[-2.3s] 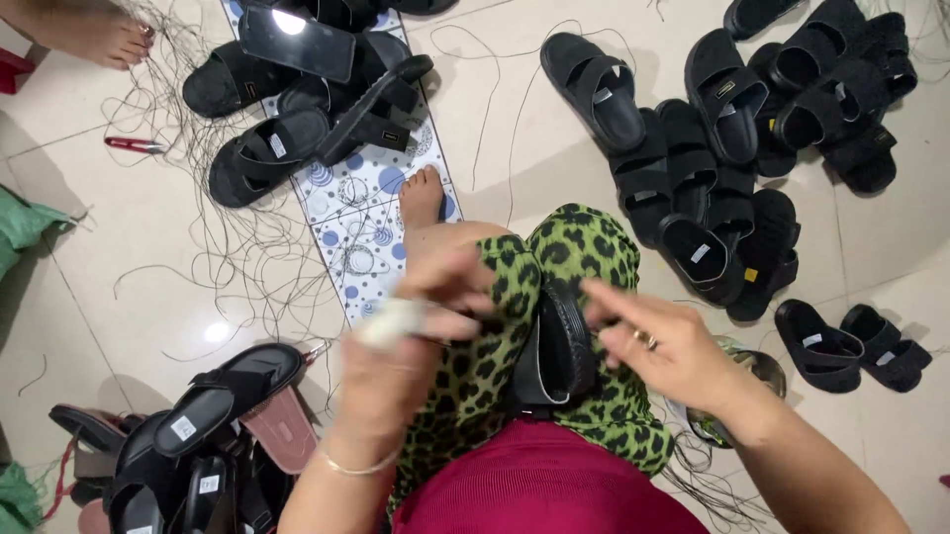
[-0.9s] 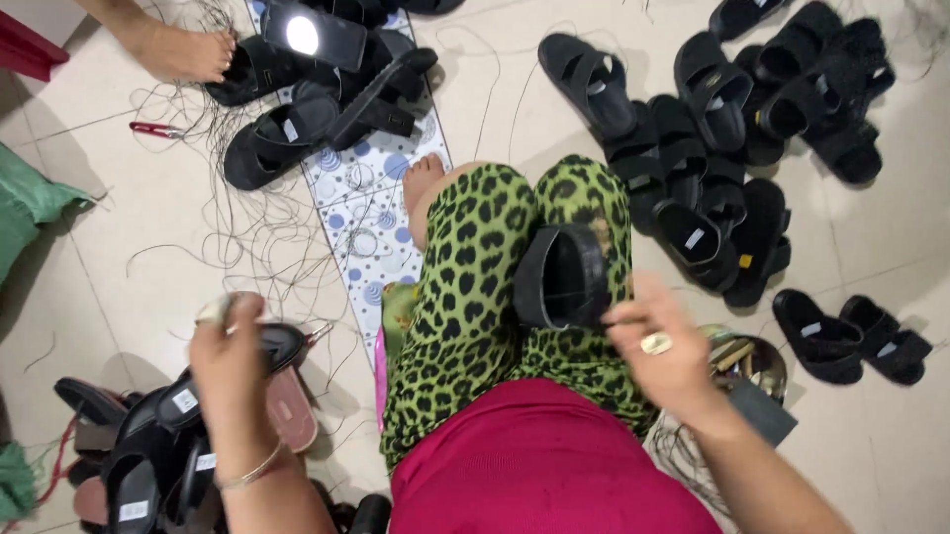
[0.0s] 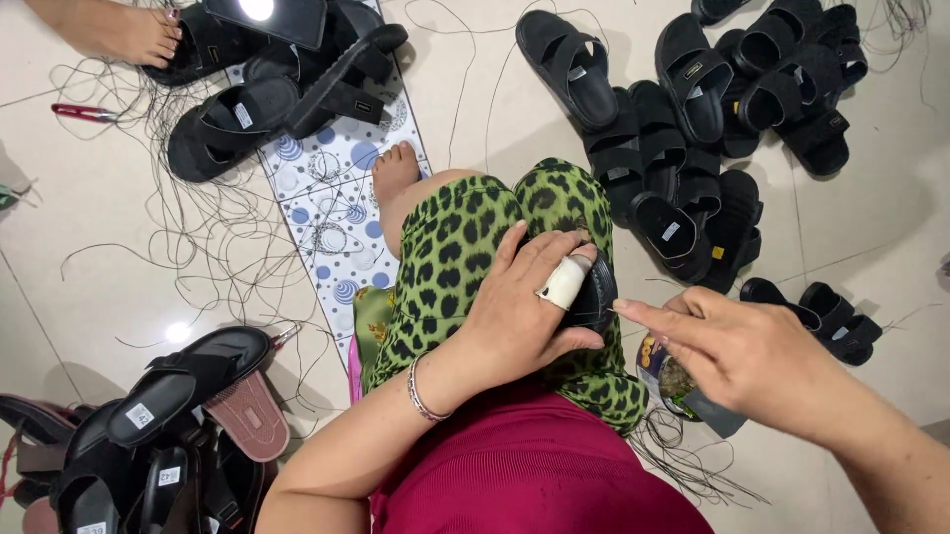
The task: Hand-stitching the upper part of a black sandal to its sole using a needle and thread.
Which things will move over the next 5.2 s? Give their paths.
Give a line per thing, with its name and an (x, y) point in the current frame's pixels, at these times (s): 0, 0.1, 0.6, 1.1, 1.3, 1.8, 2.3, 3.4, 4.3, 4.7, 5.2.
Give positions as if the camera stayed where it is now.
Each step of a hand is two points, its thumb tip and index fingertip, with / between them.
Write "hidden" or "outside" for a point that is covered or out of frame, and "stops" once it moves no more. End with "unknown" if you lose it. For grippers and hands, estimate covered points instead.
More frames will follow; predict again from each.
black sandal: (585, 294) (584, 292) (594, 298) (560, 287) (554, 291) (552, 287) (557, 284) (557, 284) (574, 292) (572, 288) (560, 294)
stitching awl needle: (653, 320) (655, 318) (625, 318) (629, 312) (635, 313) (712, 318) (613, 366) hidden (639, 311) (596, 305) (598, 312)
black stitching thread: hidden hidden hidden hidden hidden hidden (562, 344) (543, 310) hidden hidden (557, 309)
left hand: (602, 343)/(590, 250) (603, 342)/(591, 252) (615, 350)/(601, 255) (577, 357)/(576, 350) (561, 327)/(576, 304) (581, 327)/(579, 258) (569, 349)/(574, 314) (499, 287)/(486, 260) (598, 333)/(574, 257) (596, 331)/(577, 252) (561, 325)/(572, 311)
right hand: (679, 343)/(628, 307) (683, 342)/(631, 307) (652, 332)/(625, 304) (641, 316)/(634, 296) (642, 318)/(635, 291) (679, 337)/(658, 311) (586, 368)/(572, 347) (653, 288)/(643, 330) (666, 337)/(613, 297) (608, 308)/(612, 294) (616, 318)/(609, 296)

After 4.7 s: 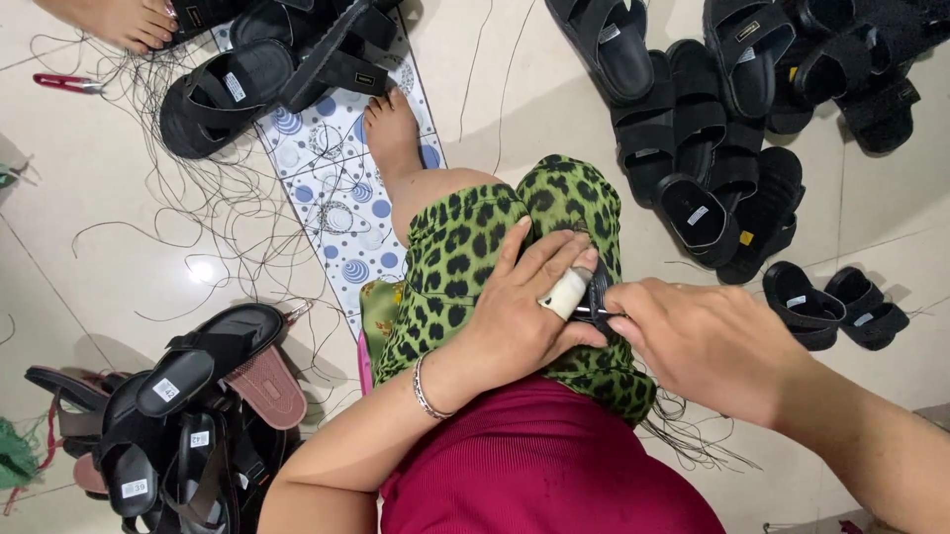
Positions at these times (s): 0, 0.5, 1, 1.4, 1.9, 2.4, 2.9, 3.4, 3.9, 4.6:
black sandal: (586, 294) (573, 303) (576, 307) (575, 307) (556, 316) (566, 294) (561, 310) (601, 294) (579, 301) (583, 317)
stitching awl needle: (612, 314) (613, 322) (698, 357) (699, 358) (700, 359) (702, 359) (649, 337) (665, 320) (618, 316) (722, 345)
black stitching thread: hidden (568, 320) (618, 337) (641, 304) (444, 282) (481, 300) (512, 314) hidden hidden (630, 332)
left hand: (609, 340)/(594, 253) (571, 337)/(584, 324) (564, 319)/(580, 276) (548, 335)/(566, 313) (372, 233)/(422, 221) (606, 365)/(591, 298) (371, 241)/(356, 214) (624, 336)/(598, 265) (573, 363)/(584, 345) (560, 316)/(583, 262)
right hand: (625, 318)/(630, 304) (633, 328)/(626, 306) (660, 368)/(655, 386) (703, 288)/(702, 308) (625, 367)/(614, 350) (662, 354)/(654, 355) (676, 353)/(618, 318) (693, 348)/(648, 291) (630, 328)/(624, 303) (693, 360)/(673, 342)

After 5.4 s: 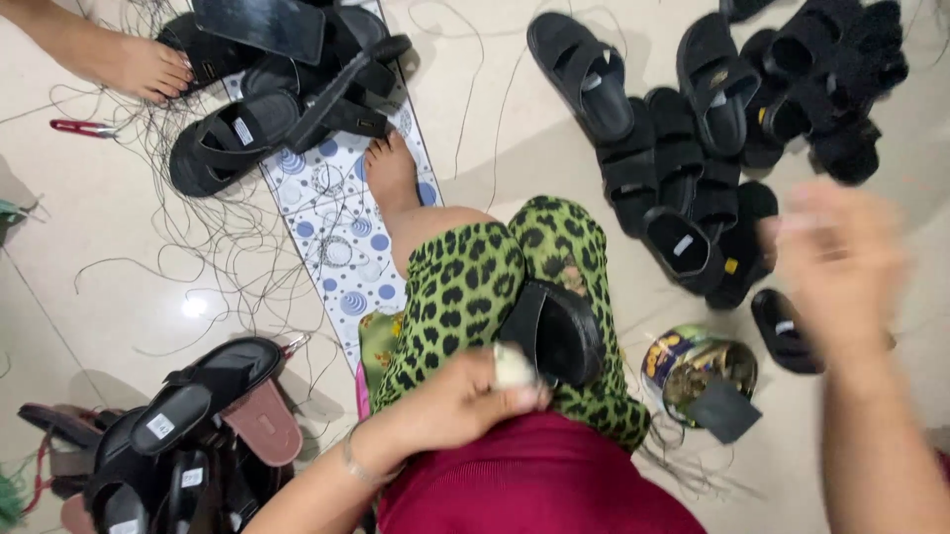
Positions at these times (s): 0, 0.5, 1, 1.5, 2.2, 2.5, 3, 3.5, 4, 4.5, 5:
black sandal: (554, 332) (554, 332) (545, 314) (527, 269) (545, 262) (548, 264) (554, 256) (558, 273) (560, 276) (552, 283) (554, 272)
stitching awl needle: (673, 323) (648, 305) (641, 342) (636, 373) (658, 373) (665, 371) (666, 361) (626, 350) (684, 375) (686, 416) (698, 405)
black stitching thread: (566, 335) (530, 333) (492, 310) (438, 333) hidden hidden hidden hidden hidden (574, 363) hidden
left hand: (526, 400)/(516, 412) (364, 245)/(413, 260) (355, 283)/(390, 311) (253, 297)/(276, 325) (590, 375)/(585, 289) (599, 374)/(591, 290) (617, 362)/(612, 285) (600, 376)/(591, 371) (579, 348)/(594, 312) (534, 324)/(540, 290) (510, 364)/(505, 360)
right hand: (792, 241)/(792, 200) (631, 291)/(626, 349) (566, 319)/(571, 260) (589, 359)/(615, 321) (653, 393)/(615, 361) (662, 401)/(627, 355) (673, 376)/(645, 338) (629, 360)/(626, 343) (697, 401)/(656, 346) (656, 417)/(665, 446) (882, 283)/(878, 286)

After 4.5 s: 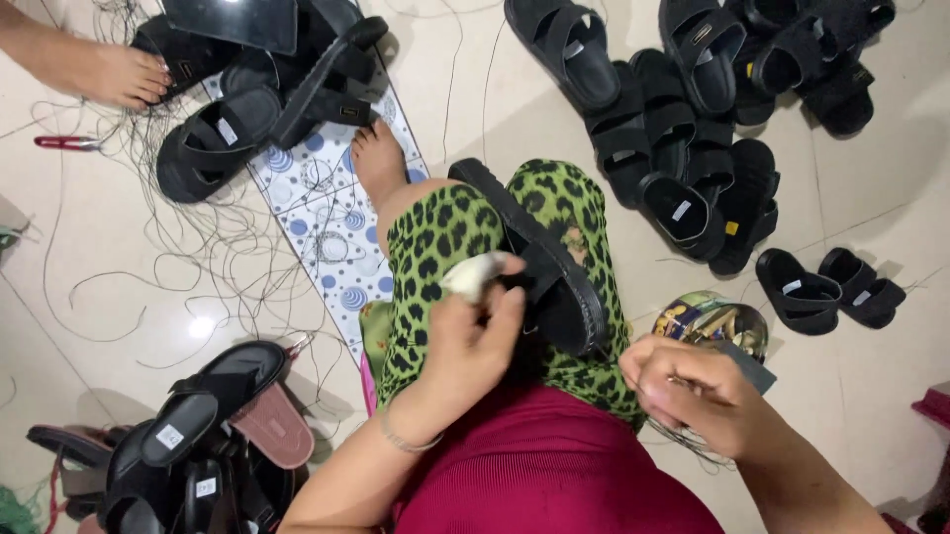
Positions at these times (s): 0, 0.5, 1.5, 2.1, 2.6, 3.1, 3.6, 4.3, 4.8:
black sandal: (537, 258) (539, 247) (537, 241) (538, 246) (531, 227) (536, 247) (530, 243) stops
stitching awl needle: (680, 384) (691, 371) (718, 340) (655, 325) (651, 307) (612, 320) (675, 330) (657, 344) (645, 353)
black stitching thread: (564, 338) hidden hidden (560, 322) (579, 323) (596, 325) (612, 326) (557, 339) (553, 326)
left hand: (521, 300)/(525, 266) (499, 343)/(494, 340) (555, 341)/(561, 327) (534, 298)/(494, 234) (607, 333)/(588, 255) (559, 336)/(560, 321) (561, 320)/(574, 284) (565, 343)/(575, 308) (469, 316)/(514, 313)
right hand: (650, 387)/(660, 416) (877, 237)/(873, 240) (679, 359)/(665, 335) (662, 354)/(615, 313) (678, 341)/(624, 293) (622, 327)/(621, 310) (700, 357)/(651, 316) (603, 343)/(590, 329) (617, 342)/(607, 303)

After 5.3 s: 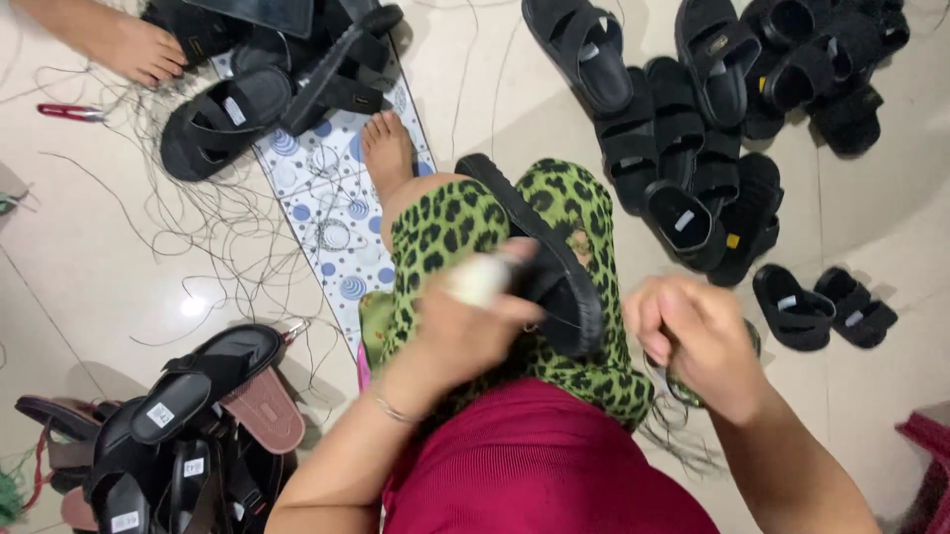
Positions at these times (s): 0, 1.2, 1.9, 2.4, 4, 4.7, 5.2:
black sandal: (542, 255) (542, 255) (545, 219) (543, 217) (554, 239) stops
stitching awl needle: hidden (719, 288) (670, 345) (616, 328) (723, 332) (714, 335) (704, 338)
black stitching thread: (561, 320) (502, 328) hidden hidden hidden (489, 300) (471, 321)
left hand: (525, 306)/(504, 276) (363, 307)/(335, 278) (598, 349)/(597, 275) (599, 350)/(594, 290) (539, 355)/(553, 333) (343, 213)/(406, 229) (377, 276)/(385, 278)
right hand: (660, 301)/(655, 344) (697, 305)/(710, 245) (677, 371)/(636, 319) (617, 332)/(615, 320) (747, 316)/(717, 321) (666, 327)/(644, 378) (684, 365)/(662, 302)

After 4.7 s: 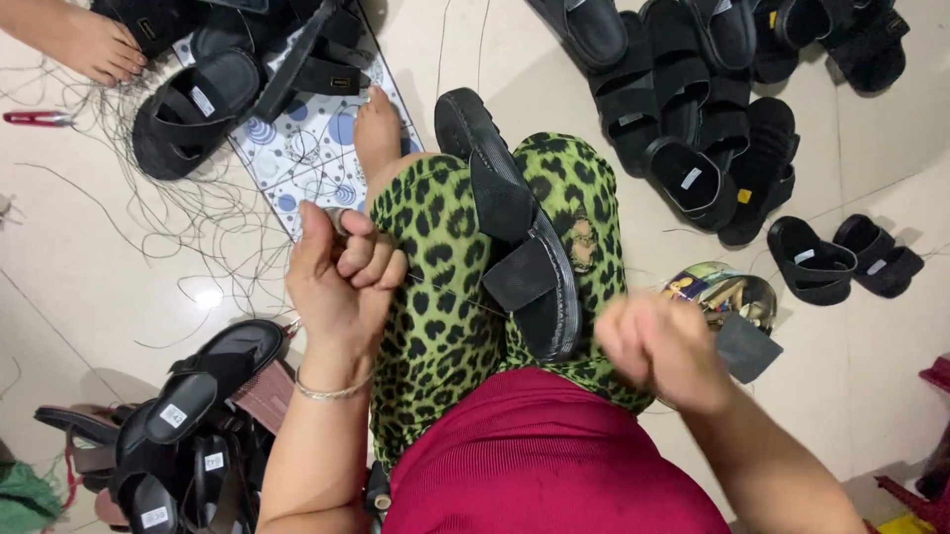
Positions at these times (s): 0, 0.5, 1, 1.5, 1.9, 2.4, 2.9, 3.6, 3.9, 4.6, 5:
black sandal: (517, 227) (517, 227) (513, 222) (508, 208) (511, 220) (511, 226) (518, 228) stops
stitching awl needle: (702, 314) (686, 322) (644, 333) (624, 314) (600, 325) (609, 328) (671, 362) hidden hidden hidden (638, 337)
black stitching thread: (460, 295) (457, 310) hidden hidden hidden hidden hidden (514, 360) (466, 315) (456, 326) hidden
left hand: (300, 214)/(367, 227) (358, 271)/(367, 271) (566, 348)/(543, 271) (581, 336)/(563, 262) (575, 342)/(559, 299) (561, 350)/(575, 317) (539, 318)/(547, 295) (500, 383)/(483, 392) (302, 251)/(355, 253) (296, 273)/(300, 285) (554, 345)/(518, 287)
right hand: (648, 312)/(628, 363) (666, 351)/(641, 286) (648, 359)/(598, 325) (642, 333)/(602, 300) (601, 331)/(597, 311) (622, 338)/(604, 314) (637, 357)/(653, 386) (784, 245)/(795, 208) (620, 366)/(611, 368) (655, 342)/(628, 288) (646, 356)/(598, 322)

